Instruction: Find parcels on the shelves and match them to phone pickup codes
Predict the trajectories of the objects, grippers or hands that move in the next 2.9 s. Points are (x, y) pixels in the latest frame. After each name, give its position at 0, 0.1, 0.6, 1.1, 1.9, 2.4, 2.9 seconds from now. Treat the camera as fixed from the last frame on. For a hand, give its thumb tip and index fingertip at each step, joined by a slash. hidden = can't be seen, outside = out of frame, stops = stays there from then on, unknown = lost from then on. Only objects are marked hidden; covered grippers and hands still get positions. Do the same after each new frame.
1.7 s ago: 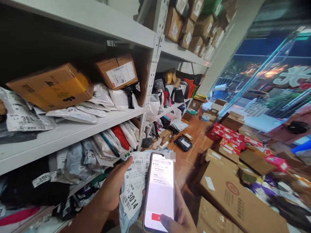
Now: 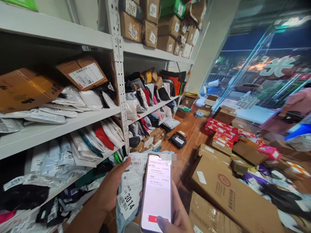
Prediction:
smartphone: (157, 194) (157, 193) (158, 191) (157, 189) (154, 187) (148, 181) (135, 175)
grey-blue mailer bag labelled 3014: (131, 189) (131, 188) (132, 186) (131, 185) (125, 168) (108, 169) (115, 184)
left hand: (134, 159)/(140, 158) (135, 159)/(140, 158) (135, 157)/(140, 156) (134, 156)/(139, 155) (124, 154)/(122, 153) (103, 156)/(103, 151) (130, 160)/(132, 165)
right hand: (162, 218)/(164, 177) (162, 217)/(164, 176) (161, 212)/(164, 175) (160, 210)/(163, 174) (157, 206)/(160, 170) (154, 202)/(152, 164) (147, 168)/(144, 158)

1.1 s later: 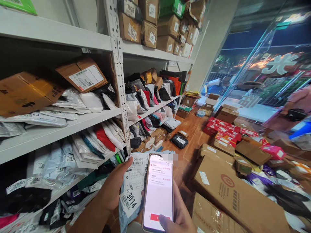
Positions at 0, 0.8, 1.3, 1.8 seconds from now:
smartphone: (159, 193) (156, 191) (149, 184) (136, 178)
grey-blue mailer bag labelled 3014: (133, 188) (126, 171) (109, 172) (116, 188)
left hand: (135, 158)/(140, 157) (125, 156)/(123, 155) (104, 158)/(103, 153) (130, 162)/(133, 168)
right hand: (162, 216)/(165, 176) (159, 211)/(161, 172) (156, 207)/(154, 166) (148, 171)/(145, 160)

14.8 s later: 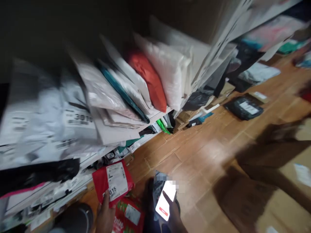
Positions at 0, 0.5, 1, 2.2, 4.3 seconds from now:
red mailer bag labelled 3015: (113, 183) outside hidden hidden hidden
left hand: (109, 191)/(114, 195) outside unknown

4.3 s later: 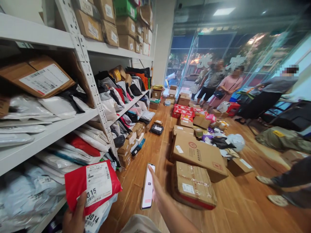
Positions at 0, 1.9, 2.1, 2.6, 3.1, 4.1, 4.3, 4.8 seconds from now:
smartphone: (148, 186) (139, 186) (139, 185) (136, 184) (131, 175) (131, 176) (133, 178) (133, 178)
left hand: (87, 192)/(89, 193) (88, 189)/(87, 190) (88, 189)/(86, 190) (87, 188)/(86, 189) (87, 186)/(86, 190) (86, 187)/(86, 187) (86, 188)/(86, 189) (88, 185)/(88, 185)
right hand: (148, 166)/(143, 173) (141, 165)/(137, 173) (143, 164)/(137, 174) (139, 169)/(135, 174) (129, 184)/(132, 162) (129, 174)/(134, 166) (137, 164)/(137, 167) (140, 163)/(137, 168)

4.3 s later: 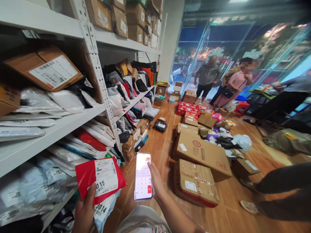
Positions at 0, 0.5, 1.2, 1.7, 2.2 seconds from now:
smartphone: (143, 177) (143, 176) (142, 180) (147, 179) (138, 183)
grey-blue mailer bag labelled 3014: (104, 207) (105, 205) (105, 205) (100, 210) (108, 194)
red mailer bag labelled 3015: (100, 178) (101, 177) (102, 177) (104, 177) (111, 167)
left hand: (96, 183)/(96, 184) (98, 181)/(98, 180) (98, 180)/(99, 180) (90, 181)/(92, 176) (93, 166)/(99, 162)
right hand: (147, 162)/(146, 165) (150, 162)/(146, 166) (144, 162)/(141, 168) (154, 159)/(141, 169) (146, 168)/(133, 165)

